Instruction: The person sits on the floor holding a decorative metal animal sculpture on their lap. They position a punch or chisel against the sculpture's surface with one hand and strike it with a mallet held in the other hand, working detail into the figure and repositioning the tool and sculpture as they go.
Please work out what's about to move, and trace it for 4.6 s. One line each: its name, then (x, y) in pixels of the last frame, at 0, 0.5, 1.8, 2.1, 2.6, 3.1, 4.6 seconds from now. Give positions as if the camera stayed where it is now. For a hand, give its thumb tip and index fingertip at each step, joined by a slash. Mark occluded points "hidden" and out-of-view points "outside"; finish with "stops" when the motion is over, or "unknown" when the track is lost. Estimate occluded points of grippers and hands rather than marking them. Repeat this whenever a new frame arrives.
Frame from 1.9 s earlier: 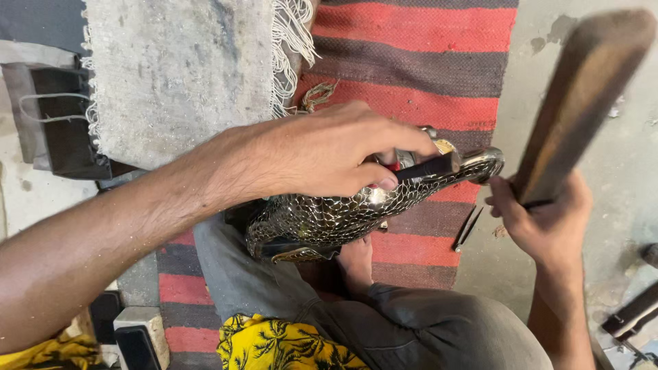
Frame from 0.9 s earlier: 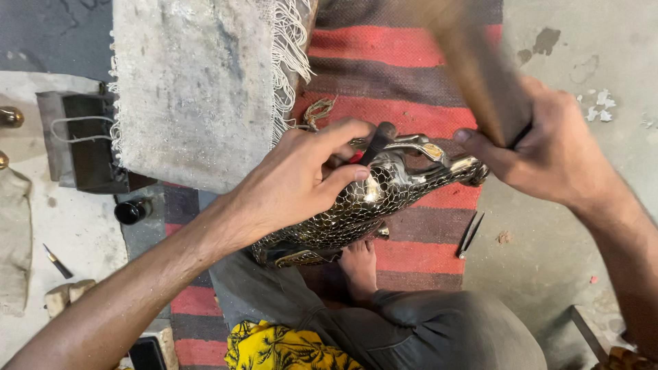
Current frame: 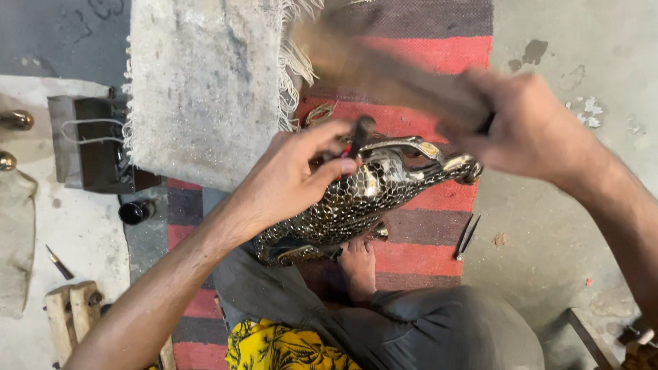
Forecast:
engraved metal elephant sculpture: (352, 203) (352, 203) (369, 219) (397, 223) (343, 117) (327, 113) (333, 98)
metal chisel with red band: (357, 141) (293, 151) (252, 244) (321, 240) outside (279, 44) (284, 236)
wooden stick mallet: (396, 82) (384, 66) (435, 220) stops
left hand: (349, 165)/(357, 130) (306, 166)/(295, 134) (262, 237)/(254, 239) (309, 247)/(302, 246) (300, 1)/outside (311, 44)/(276, 42) (312, 225)/(299, 233)
right hand: (447, 135)/(460, 102) (475, 113)/(479, 78) (349, 240)/(357, 221) (352, 243)/(364, 218) (326, 180)/(329, 171) (334, 213)/(334, 203) (356, 183)/(354, 150)

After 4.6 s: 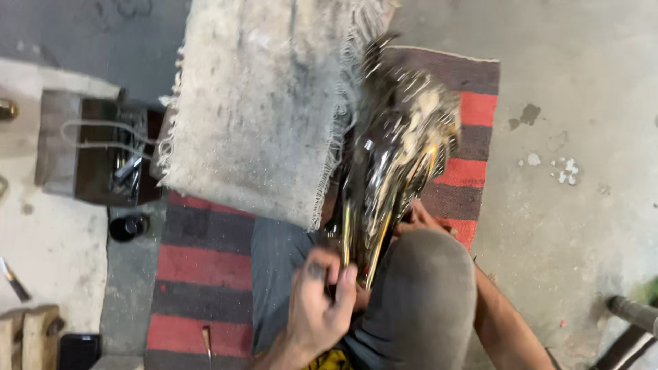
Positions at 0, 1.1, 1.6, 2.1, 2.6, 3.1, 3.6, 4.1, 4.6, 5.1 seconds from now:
engraved metal elephant sculpture: (396, 149) (380, 198) (378, 176) (377, 168) (364, 207) (344, 209) stops
metal chisel with red band: (321, 277) (301, 275) (307, 281) (314, 283) (312, 321) (308, 330) (300, 251) (326, 246) (343, 242) (346, 245)
wooden stick mallet: (437, 259) (437, 259) (437, 259) (437, 259) (437, 259) (437, 259) (467, 227) (517, 174) (617, 67) outside
left hand: (352, 268)/(336, 275) (324, 287)/(311, 286) (329, 298)/(314, 296) (337, 297)/(323, 293) (333, 331)/(318, 323) (323, 331)/(314, 320) (311, 265)/(314, 243) (338, 274)/(328, 232) (345, 274)/(342, 231) (344, 277)/(342, 230)
right hand: (383, 223)/(379, 190) (405, 262)/(407, 245) (433, 206)/(437, 199) (462, 192)/(467, 183) (429, 158)/(430, 171) (446, 184)/(441, 177) (435, 227)/(446, 222) (500, 231)/(515, 227) (548, 179)/(539, 161) (575, 180)/(565, 162)

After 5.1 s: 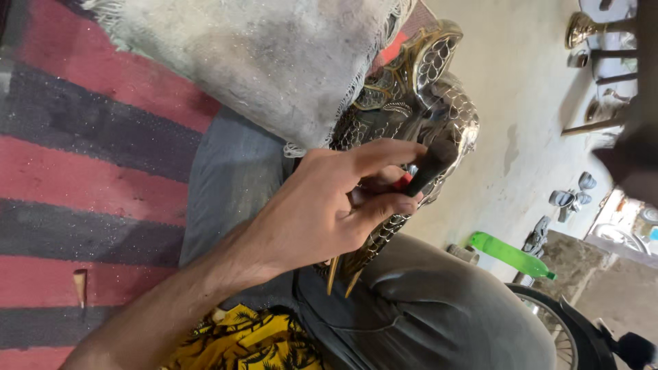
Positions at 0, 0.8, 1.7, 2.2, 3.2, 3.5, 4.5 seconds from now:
metal chisel with red band: (425, 173) (465, 234) (417, 172) (417, 174) (356, 164) (377, 171) (432, 222)
wooden stick mallet: (637, 134) (656, 256) (646, 225) (645, 129) (424, 16) (463, 93) hidden
left hand: (410, 207)/(425, 155) (415, 235)/(476, 223) (406, 200)/(431, 156) (400, 206)/(423, 159) (373, 194)/(358, 161) (382, 202)/(374, 156) (406, 225)/(440, 202)
right hand: (563, 153)/(564, 138) (579, 244)/(584, 231) (581, 225)/(588, 229) (581, 168)/(579, 151) (529, 88)/(516, 60) (566, 113)/(557, 89) (619, 215)/(609, 216)

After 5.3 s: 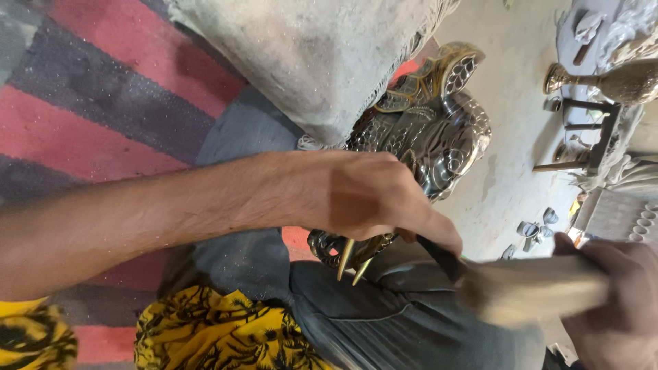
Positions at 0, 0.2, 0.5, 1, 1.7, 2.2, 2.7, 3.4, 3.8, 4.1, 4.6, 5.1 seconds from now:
metal chisel with red band: (442, 257) (450, 228) (401, 167) (404, 171) (349, 173) (347, 178) (341, 176) (361, 178) (359, 179) (375, 185) (407, 196) (413, 237)
wooden stick mallet: (535, 288) (644, 278) (630, 219) (616, 48) outside (337, 45) (381, 104) (400, 95) (408, 89) (415, 102) (592, 129) (475, 250)
left hand: (418, 227)/(463, 255) (417, 212)/(460, 223) (399, 192)/(414, 156) (393, 198)/(409, 164) (365, 197)/(358, 169) (362, 198)/(353, 171) (359, 194)/(344, 175) (372, 205)/(370, 172) (372, 205)/(369, 175) (378, 211)/(383, 183) (395, 219)/(406, 187) (395, 233)/(435, 229)
right hand: (565, 259)/(586, 258) (594, 258)/(600, 262) (590, 220)/(594, 225) (550, 130)/(549, 107) (464, 100)/(476, 54) (453, 92)/(450, 68) (479, 92)/(490, 74) (491, 134)/(478, 88) (510, 146)/(477, 101) (526, 159)/(520, 121) (532, 201)/(541, 182) (505, 255)/(520, 243)

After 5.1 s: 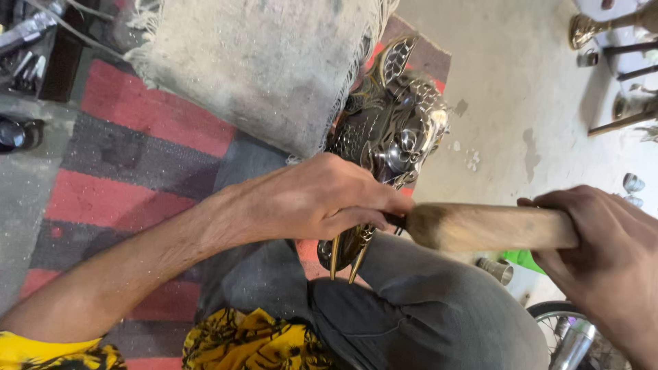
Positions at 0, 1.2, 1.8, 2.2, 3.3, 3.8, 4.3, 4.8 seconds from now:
metal chisel with red band: (396, 220) (378, 246) (418, 219) (421, 238) (356, 183) (372, 183) (411, 202) (427, 246)
wooden stick mallet: (491, 227) (467, 273) (575, 222) (573, 257) (456, 95) (489, 82) (488, 188) (523, 263)
left hand: (378, 220)/(416, 208) (352, 230)/(394, 231) (391, 227)/(434, 206) (390, 237)/(434, 227) (358, 206)/(357, 175) (369, 206)/(372, 172) (392, 219)/(421, 182) (389, 231)/(434, 231)
right hand: (526, 227)/(540, 209) (528, 219)/(565, 211) (504, 237)/(515, 234) (523, 238)/(551, 225) (511, 133)/(509, 125) (509, 156)/(502, 131) (508, 190)/(517, 182) (501, 221)/(529, 218)

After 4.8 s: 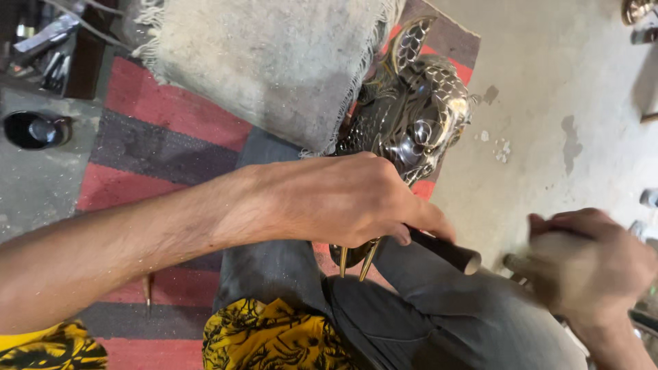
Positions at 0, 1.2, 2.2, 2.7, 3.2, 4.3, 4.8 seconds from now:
metal chisel with red band: (442, 248) (461, 235) (442, 222) (403, 196) (382, 204) (452, 211) (448, 238)
wooden stick mallet: (555, 267) (549, 219) (586, 202) (530, 164) (562, 85) (534, 195) (436, 245)
left hand: (401, 230)/(451, 232) (407, 260)/(463, 220) (410, 228)/(457, 209) (402, 216)/(412, 180) (388, 216)/(388, 188) (415, 225)/(449, 202) (398, 236)/(448, 227)
right hand: (532, 220)/(564, 217) (485, 208)/(498, 207) (547, 201)/(541, 205) (511, 198)/(525, 177) (513, 165)/(518, 136) (476, 205)/(484, 196) (444, 215)/(453, 217)

